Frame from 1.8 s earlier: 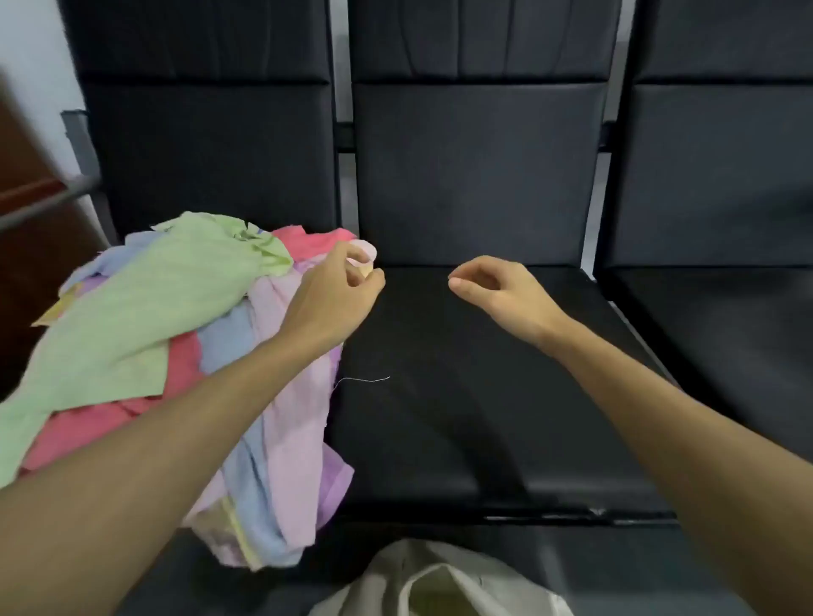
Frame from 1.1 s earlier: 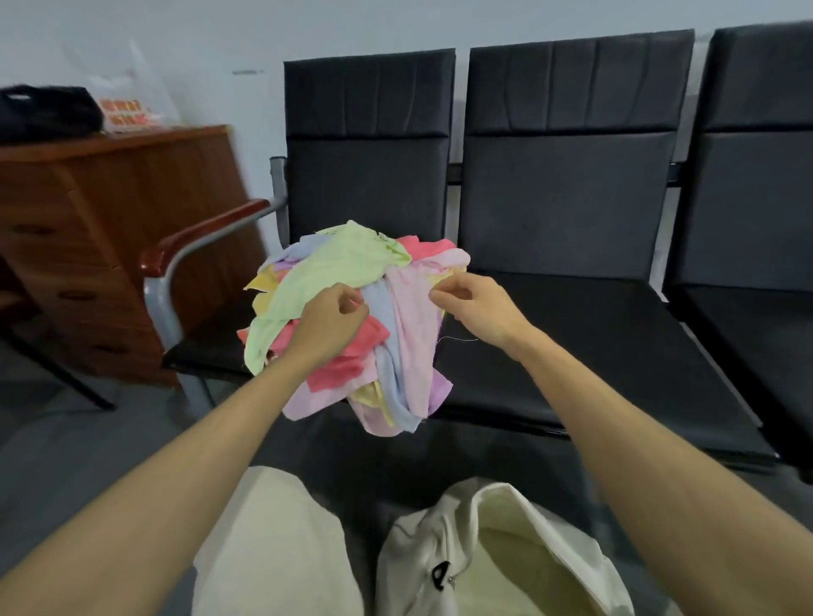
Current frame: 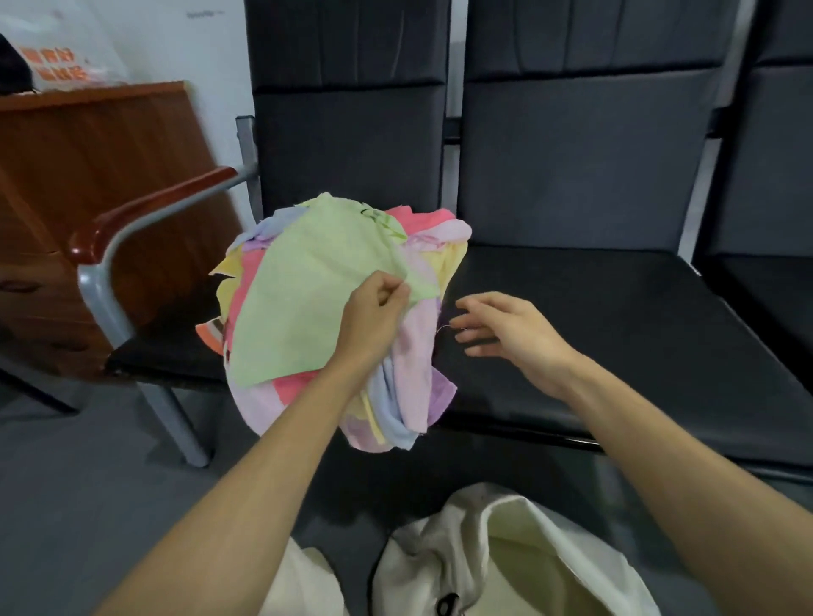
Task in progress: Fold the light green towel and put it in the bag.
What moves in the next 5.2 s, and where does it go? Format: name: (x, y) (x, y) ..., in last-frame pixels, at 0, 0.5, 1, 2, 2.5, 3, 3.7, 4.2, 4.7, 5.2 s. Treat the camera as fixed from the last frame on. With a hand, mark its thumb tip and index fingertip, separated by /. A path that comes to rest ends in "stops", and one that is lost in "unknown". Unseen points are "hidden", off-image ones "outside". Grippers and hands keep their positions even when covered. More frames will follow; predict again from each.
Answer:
light green striped towel: (315, 279) (418, 320) (530, 384) (567, 402) (545, 407) (553, 409) (538, 395) (546, 392) (550, 396) (544, 402)
left hand: (404, 284)/(408, 289) (571, 332)/(579, 346) (528, 351)/(534, 355) (552, 426)/(548, 422) (527, 376)/(500, 368) (538, 406)/(511, 393) (430, 293)/(437, 296) (436, 295)/(433, 301) (441, 294)/(441, 290) (416, 312)/(420, 300)
right hand: (466, 302)/(454, 306) (583, 342)/(573, 335) (674, 393)/(659, 396) (676, 480)/(656, 462) (581, 380)/(604, 377) (616, 371)/(631, 393) (666, 354)/(665, 310) (722, 316)/(711, 322) (717, 337)/(721, 296) (701, 317)/(699, 329)

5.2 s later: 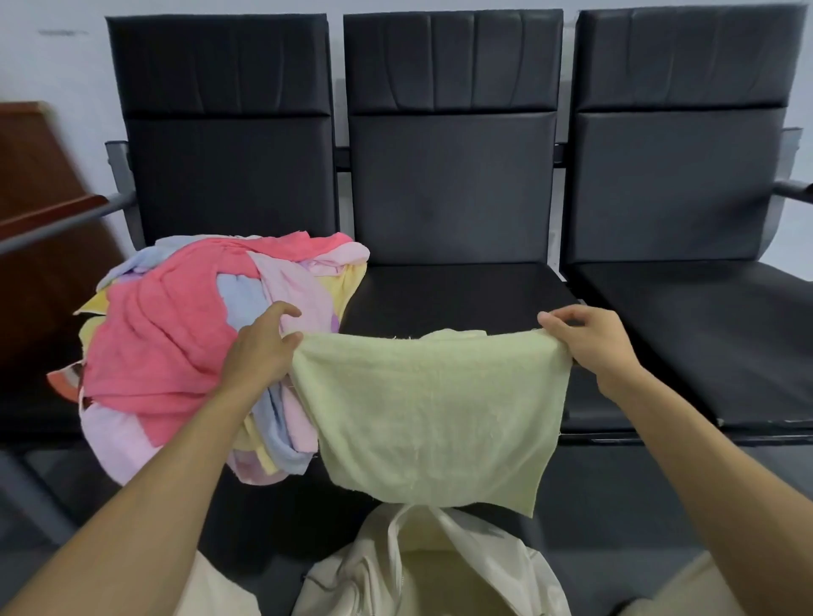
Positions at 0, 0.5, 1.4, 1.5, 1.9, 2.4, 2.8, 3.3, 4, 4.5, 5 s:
light green striped towel: (432, 406) (432, 403) (435, 401) (435, 406) (436, 415) (437, 393) (460, 421) (445, 429) (459, 422) (462, 417) (463, 411)
left hand: (295, 332)/(299, 320) (312, 320)/(313, 324) (301, 311)/(306, 307) (306, 315)/(312, 313) (313, 353)/(319, 342) (315, 300)/(317, 308) (366, 326)/(365, 332) (318, 292)/(323, 293) (333, 307)/(327, 318) (346, 311)/(346, 302) (345, 327)/(347, 319)
right hand: (537, 312)/(538, 322) (541, 346)/(541, 307) (563, 293)/(552, 307) (550, 294)/(547, 307) (544, 335)/(539, 319) (559, 299)/(548, 312) (557, 298)/(543, 309) (585, 281)/(570, 287) (604, 296)/(596, 295) (612, 320)/(605, 313) (610, 325)/(598, 322)

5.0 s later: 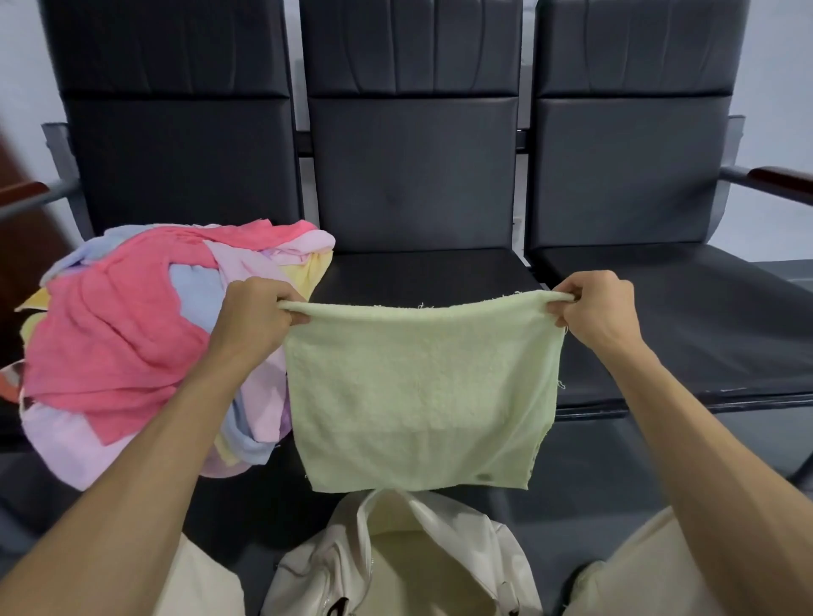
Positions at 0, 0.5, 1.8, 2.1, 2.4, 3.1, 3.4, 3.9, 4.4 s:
light green striped towel: (423, 394) (417, 387) (424, 357) (434, 371) (423, 361) (422, 363) (425, 366) (423, 369) (431, 370)
left hand: (303, 315)/(305, 307) (293, 303)/(291, 316) (316, 308)/(321, 306) (340, 358)/(343, 361) (327, 358)/(329, 356) (311, 359)/(319, 360) (322, 343)/(316, 366) (334, 364)/(312, 360) (330, 334)/(324, 338)
right hand: (562, 305)/(551, 303) (546, 289)/(535, 295) (517, 293)/(517, 311) (512, 334)/(514, 350) (507, 356)/(497, 363) (538, 364)/(547, 375) (522, 361)/(528, 386) (527, 372)/(544, 374) (507, 364)/(513, 364)

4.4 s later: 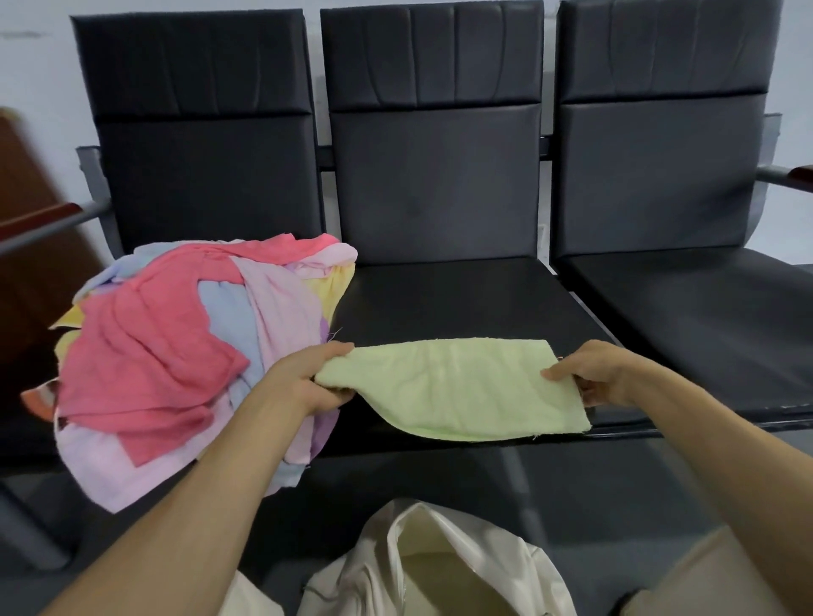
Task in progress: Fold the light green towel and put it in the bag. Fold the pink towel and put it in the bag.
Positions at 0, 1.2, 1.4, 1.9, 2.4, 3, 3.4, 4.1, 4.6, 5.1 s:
light green striped towel: (464, 387) (489, 379) (505, 396) (457, 385) (472, 575) outside (488, 615) (482, 609) stops
bright pink towel: (171, 298) (171, 298) (171, 298) (171, 298) (171, 298) (171, 298) (171, 298) (171, 298) (171, 298) (164, 325)
left hand: (360, 351)/(354, 355) (553, 381)/(537, 344) (526, 364)/(520, 345) (413, 392)/(414, 383) (427, 579)/(432, 576) outside outside (417, 482)/(440, 483) (222, 362)/(242, 350) (173, 410)/(157, 383)
right hand: (543, 380)/(549, 380) (551, 370)/(532, 380) (546, 344)/(529, 373) (464, 357)/(457, 344) (513, 539)/(503, 539) (527, 614)/(515, 595) (554, 601)/(546, 575) (495, 473)/(479, 474) (323, 364)/(311, 357) (207, 382)/(221, 350)

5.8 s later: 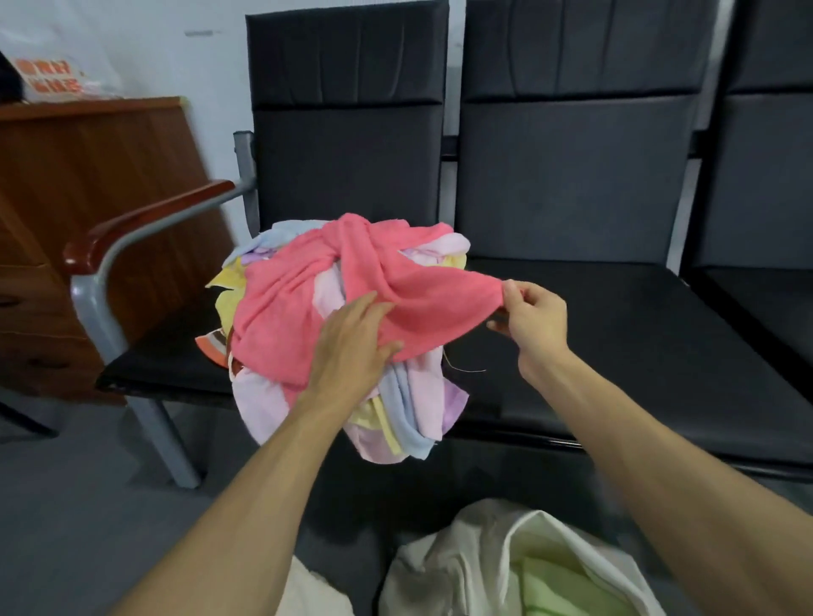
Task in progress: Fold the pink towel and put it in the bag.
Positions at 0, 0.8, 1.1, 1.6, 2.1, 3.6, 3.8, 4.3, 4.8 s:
bright pink towel: (406, 286) (524, 349) (544, 363) (522, 381) (557, 419) (548, 436) (547, 432) (554, 427) (573, 426)
left hand: (400, 338)/(392, 296) (548, 392)/(544, 383) (560, 414)/(569, 413) (520, 378)/(521, 364) (527, 383)/(520, 383) (524, 367)/(511, 373) (510, 348)/(507, 358) (454, 329)/(458, 329) (468, 313)/(468, 305)
right hand: (509, 287)/(494, 291) (646, 362)/(633, 375) (665, 394)/(648, 404) (580, 396)/(557, 385) (632, 432)/(629, 445) (619, 373)/(619, 382) (652, 347)/(638, 353) (718, 354)/(694, 339) (748, 336)/(722, 344)

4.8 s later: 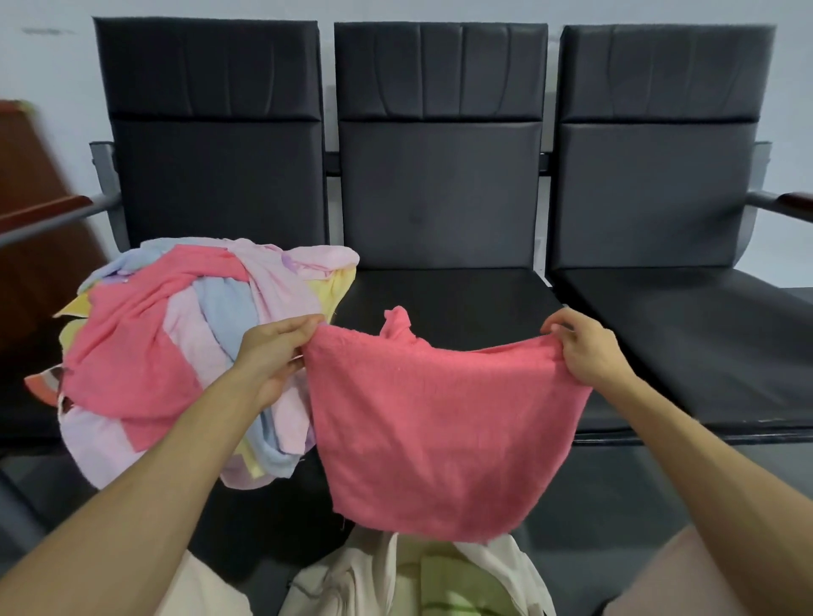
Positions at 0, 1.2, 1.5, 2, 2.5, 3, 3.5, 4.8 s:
bright pink towel: (438, 423) (438, 426) (432, 421) (451, 422) (475, 491) (445, 381) (452, 414) (470, 418)
left hand: (319, 325)/(322, 318) (320, 352)/(316, 332) (307, 320)/(307, 323) (370, 328)/(372, 332) (398, 320)/(412, 324) (327, 297)/(333, 295) (331, 284)/(326, 279) (350, 335)/(351, 321)
right hand: (559, 327)/(542, 335) (542, 333)/(543, 327) (532, 340)/(527, 339) (517, 311)/(513, 323) (535, 305)/(522, 323) (575, 289)/(573, 302) (574, 291)/(574, 293) (617, 308)/(590, 301)

